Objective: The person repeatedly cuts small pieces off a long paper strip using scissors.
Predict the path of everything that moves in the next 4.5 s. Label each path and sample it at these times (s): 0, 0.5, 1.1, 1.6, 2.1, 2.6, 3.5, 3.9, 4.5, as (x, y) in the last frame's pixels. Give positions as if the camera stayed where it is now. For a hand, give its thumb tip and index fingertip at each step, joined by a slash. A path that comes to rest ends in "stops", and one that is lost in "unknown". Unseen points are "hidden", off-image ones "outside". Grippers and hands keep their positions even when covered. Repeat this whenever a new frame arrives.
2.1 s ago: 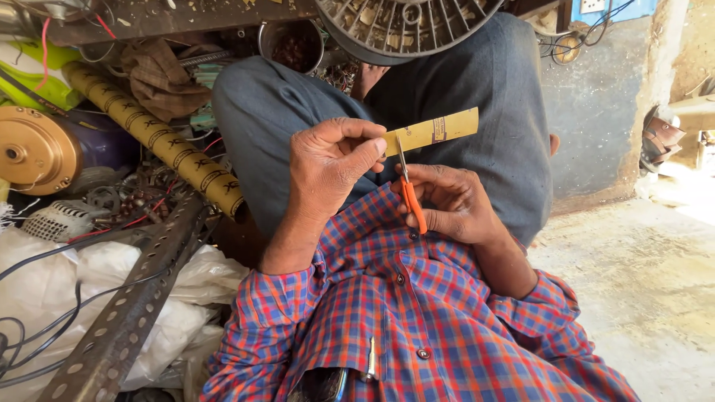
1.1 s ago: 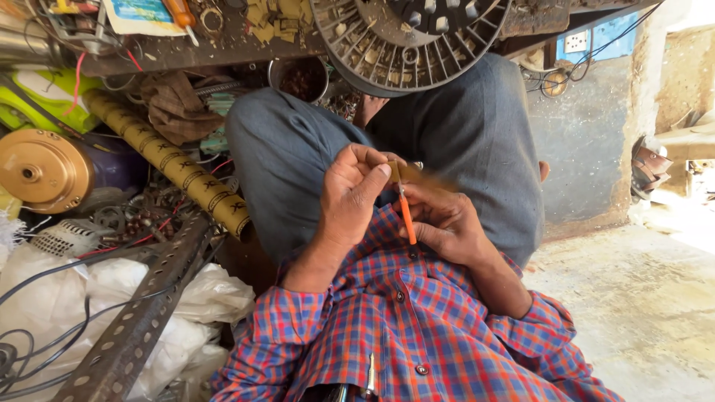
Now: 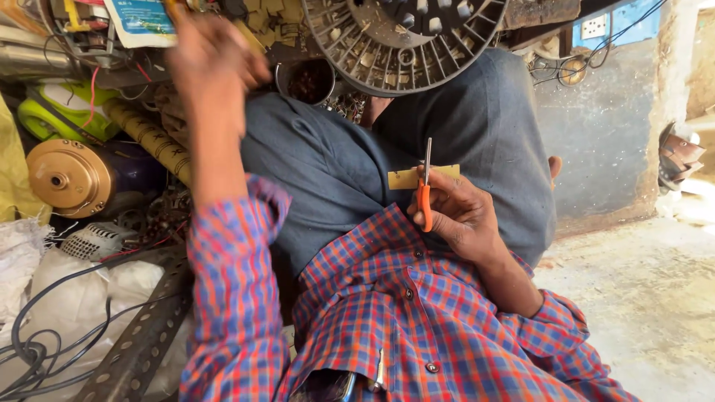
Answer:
orange-handled scissors: (425, 192) (422, 191) (421, 188) (397, 218) (398, 209) (397, 207) (423, 195) (421, 198) (415, 201)
yellow paper strip: (423, 176) (420, 178) (419, 175) (392, 155) (405, 159) (406, 162) (417, 174) (415, 178) (406, 182)
left hand: (239, 40)/(230, 30) (388, 180)/(389, 165) (386, 177)/(386, 165) (354, 160)/(353, 151) (371, 164)/(370, 156) (373, 170)/(372, 164) (351, 143)/(347, 137) (239, 13)/(233, 7) (382, 176)/(383, 164)
right hand: (422, 218)/(425, 171) (420, 218)/(420, 171) (415, 215)/(418, 167) (403, 248)/(390, 199) (401, 232)/(392, 188) (402, 231)/(393, 188) (418, 218)/(423, 174) (418, 224)/(422, 178) (416, 225)/(415, 183)

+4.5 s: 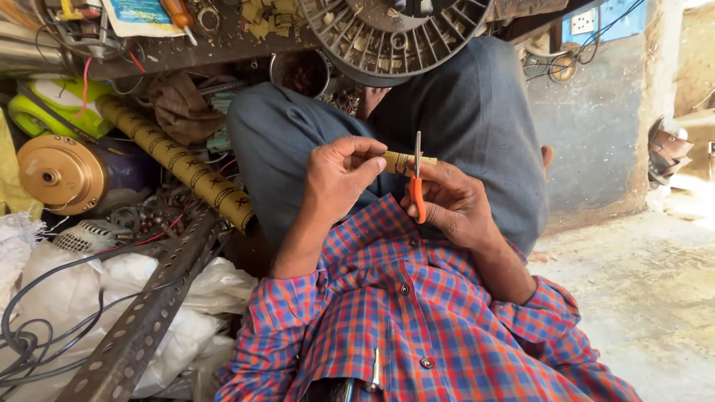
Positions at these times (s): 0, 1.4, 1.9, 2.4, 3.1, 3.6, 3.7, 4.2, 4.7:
orange-handled scissors: (417, 183) (402, 198) (403, 195) (402, 191) (408, 190) (416, 187) (417, 186) (409, 185) (410, 183)
yellow paper strip: (408, 164) (385, 137) (400, 146) (403, 151) (392, 171) stops
left hand: (383, 159)/(384, 146) (356, 141)/(356, 131) (375, 150)/(374, 140) (377, 155)/(378, 149) (373, 159)/(373, 156) outside outside (376, 162)/(377, 147) (381, 158)/(383, 148)
right hand: (418, 208)/(417, 165) (407, 232)/(395, 181) (406, 223)/(396, 175) (407, 214)/(398, 172) (410, 215)/(405, 174) (418, 212)/(416, 168) (419, 212)/(418, 167) (411, 209)/(406, 168) (413, 209)/(408, 165)

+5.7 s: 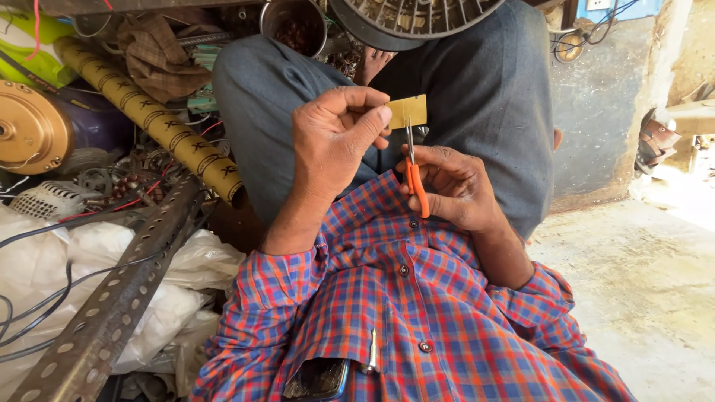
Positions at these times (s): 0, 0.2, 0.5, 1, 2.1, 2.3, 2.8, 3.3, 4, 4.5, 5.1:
orange-handled scissors: (413, 171) (416, 169) (416, 168) (415, 165) (431, 159) (434, 161) (435, 155) (444, 152) (433, 156) stops
yellow paper strip: (406, 112) (413, 117) (413, 116) (415, 126) hidden hidden (422, 130) (432, 127) (414, 134) (417, 134) (412, 139)
small yellow paper piece: hidden hidden hidden hidden (347, 65) (399, 93) (317, 12) hidden hidden hidden hidden
left hand: (385, 107)/(384, 99) (396, 112)/(395, 104) (394, 113)/(393, 105) (395, 125)/(398, 118) (349, 62)/(348, 54) (383, 81)/(384, 74) outside outside (406, 126)/(409, 111) (409, 126)/(409, 117) (406, 132)/(403, 125)
right hand: (414, 203)/(408, 151) (416, 202)/(410, 150) (419, 198)/(412, 148) (419, 195)/(415, 148) (430, 189)/(431, 142) (429, 190)/(430, 140) (432, 186)/(434, 136) (438, 186)/(440, 134) (433, 189)/(428, 133) stops

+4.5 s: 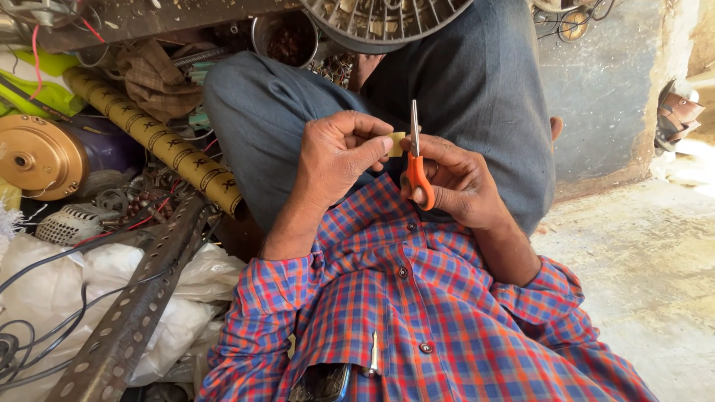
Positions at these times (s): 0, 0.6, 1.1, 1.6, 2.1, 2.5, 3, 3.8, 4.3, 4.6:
orange-handled scissors: (416, 162) (415, 160) (410, 175) (396, 179) (398, 179) (397, 179) (398, 180) (397, 178) (403, 176) (406, 179)
yellow paper strip: (395, 144) (392, 150) (375, 137) (377, 136) (378, 135) (378, 132) (378, 133) (313, 76) (274, 43) hidden
left hand: (388, 137)/(387, 128) (386, 143)/(382, 136) (367, 132)/(364, 125) (369, 131)/(366, 121) stops
right hand: (417, 196)/(409, 142) (416, 194)/(409, 141) (413, 207)/(403, 154) (403, 214)/(389, 162) (404, 213)/(390, 160) (403, 214)/(390, 160) (403, 214)/(390, 160) (402, 213)/(390, 160) (406, 209)/(394, 157) (409, 211)/(396, 160)

